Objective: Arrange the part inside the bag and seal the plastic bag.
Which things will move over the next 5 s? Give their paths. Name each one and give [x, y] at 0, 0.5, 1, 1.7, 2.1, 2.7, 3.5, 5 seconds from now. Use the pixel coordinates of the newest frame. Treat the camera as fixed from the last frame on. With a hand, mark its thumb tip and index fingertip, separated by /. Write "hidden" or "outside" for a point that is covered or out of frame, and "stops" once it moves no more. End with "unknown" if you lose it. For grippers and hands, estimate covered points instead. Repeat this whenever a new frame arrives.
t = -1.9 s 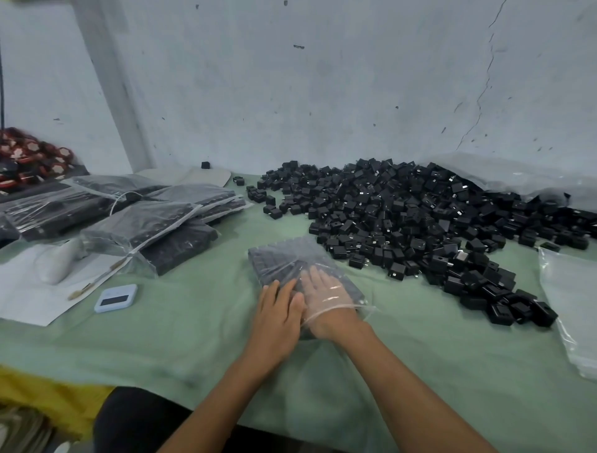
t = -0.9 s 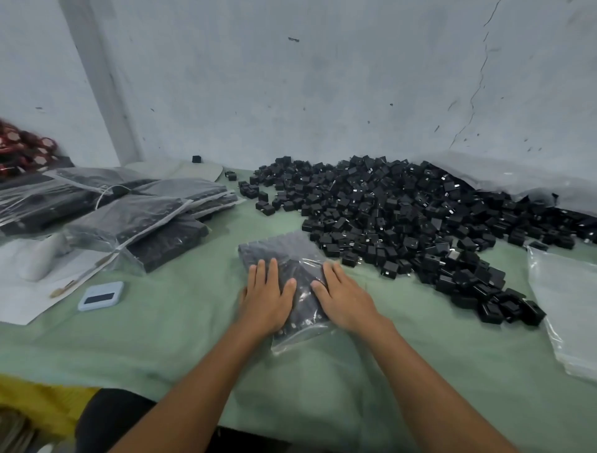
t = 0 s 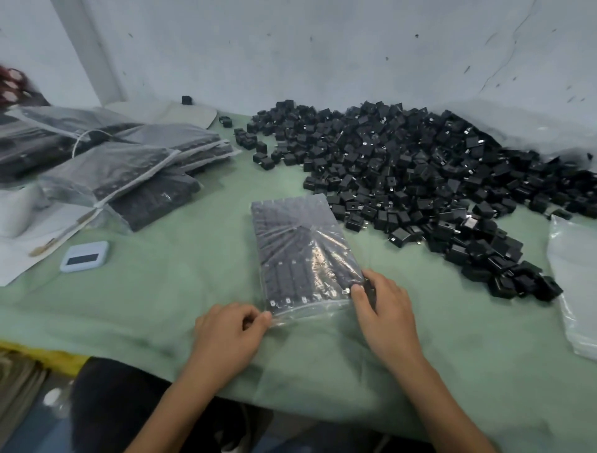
left hand: [268, 308]/[259, 329] [265, 306]/[265, 322] [269, 301]/[273, 308] [271, 305]/[270, 317] [269, 309]/[260, 329] [279, 293]/[262, 331] [272, 308]/[270, 329] [283, 312]/[278, 336]
right hand: [356, 288]/[361, 273] [358, 292]/[365, 274] [269, 302]/[269, 312] [273, 313]/[272, 318] [280, 312]/[281, 316] [281, 304]/[276, 318] [279, 304]/[272, 314] [306, 313]/[313, 316]

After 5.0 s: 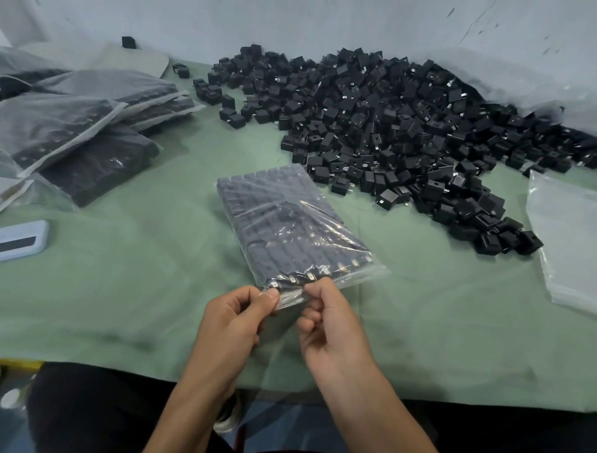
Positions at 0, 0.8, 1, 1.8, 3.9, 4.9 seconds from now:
transparent zip bag: [566, 238] [566, 238] [566, 238] [566, 238] [566, 238] outside
left hand: [274, 289]/[271, 316] [260, 292]/[259, 314] [265, 292]/[263, 314] [350, 281]/[355, 290] unknown
right hand: [299, 287]/[308, 290] [361, 269]/[376, 274] [369, 266]/[382, 271] [366, 262]/[372, 280] unknown

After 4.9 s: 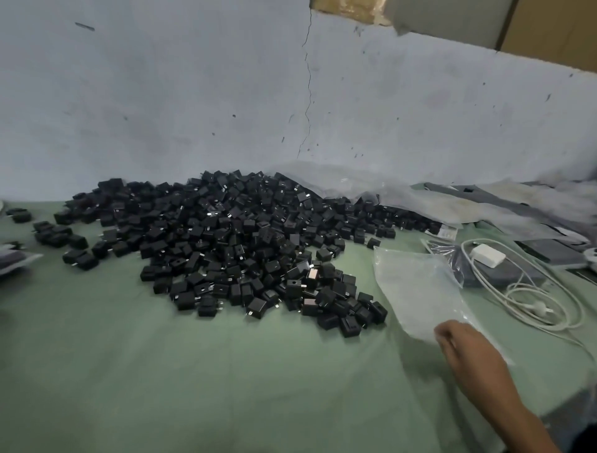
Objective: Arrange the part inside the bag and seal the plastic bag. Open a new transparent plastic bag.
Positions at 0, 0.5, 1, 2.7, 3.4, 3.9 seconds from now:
transparent zip bag: [424, 294] [420, 309] [321, 270] [117, 395] [103, 422] [92, 341]
right hand: [442, 343]/[439, 343] [437, 310]/[436, 311] [351, 295]/[347, 293] outside/[173, 450] unknown

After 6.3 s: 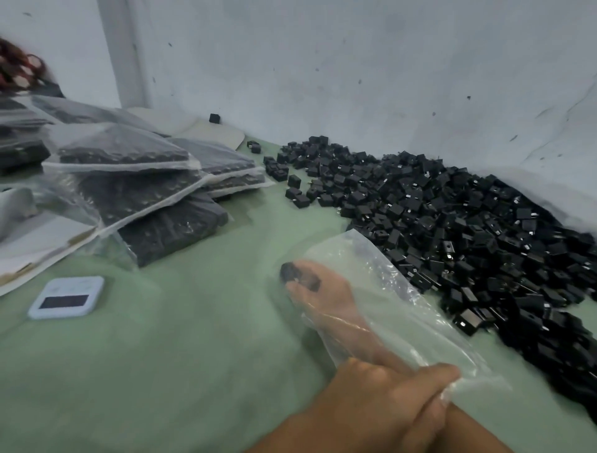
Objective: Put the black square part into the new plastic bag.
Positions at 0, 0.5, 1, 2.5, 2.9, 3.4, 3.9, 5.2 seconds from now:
transparent zip bag: [382, 313] [377, 314] [414, 343] [411, 367] [410, 367] [407, 373] [383, 368] [395, 366]
black square parts: hidden hidden [298, 300] [289, 316] [289, 314] [285, 318] stops
left hand: [435, 383]/[450, 350] [450, 391]/[462, 351] [298, 265]/[303, 265] [297, 291]/[287, 304] [290, 287]/[282, 292] [294, 287]/[283, 296] stops

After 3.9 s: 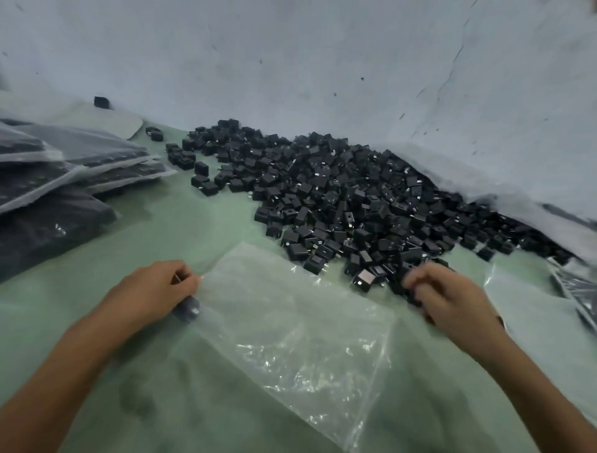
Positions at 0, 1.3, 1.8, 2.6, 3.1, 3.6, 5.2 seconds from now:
transparent zip bag: [294, 336] [299, 332] [311, 326] [306, 325] [296, 338] [291, 332] [311, 324]
black square parts: hidden [241, 301] [226, 300] [203, 299] [196, 302] stops
left hand: [197, 277]/[187, 289] [201, 275]/[186, 290] [201, 267]/[183, 290] [209, 269]/[195, 290] [212, 271]/[198, 294] [212, 271]/[198, 294] [210, 269]/[199, 282]
right hand: [417, 286]/[400, 288] [248, 303]/[235, 295] unknown

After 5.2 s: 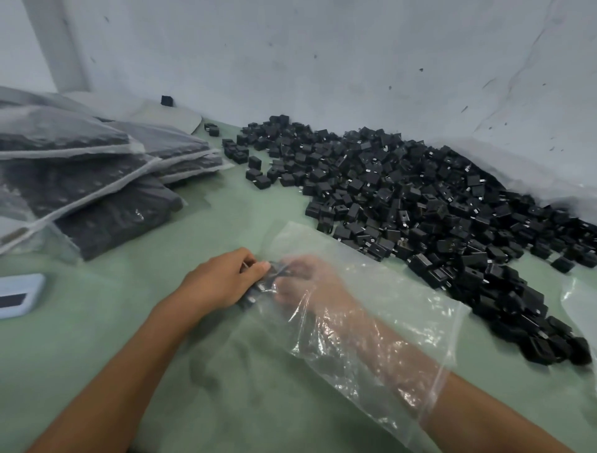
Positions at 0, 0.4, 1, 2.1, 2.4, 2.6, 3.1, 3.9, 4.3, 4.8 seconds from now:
transparent zip bag: [364, 322] [355, 326] [355, 332] [342, 328] [344, 328] [344, 330] [342, 329] [346, 328] [352, 326] [352, 328]
black square parts: hidden hidden hidden hidden [368, 259] [370, 258] [458, 260] [327, 299] [293, 266] [294, 273]
left hand: [267, 260]/[255, 271] [259, 249]/[252, 273] [274, 252]/[262, 269] [279, 254]/[265, 273] [278, 253]/[263, 272] [279, 253]/[265, 273] [279, 253]/[265, 273] [277, 253]/[265, 270] [276, 252]/[264, 270] [277, 252]/[266, 264]

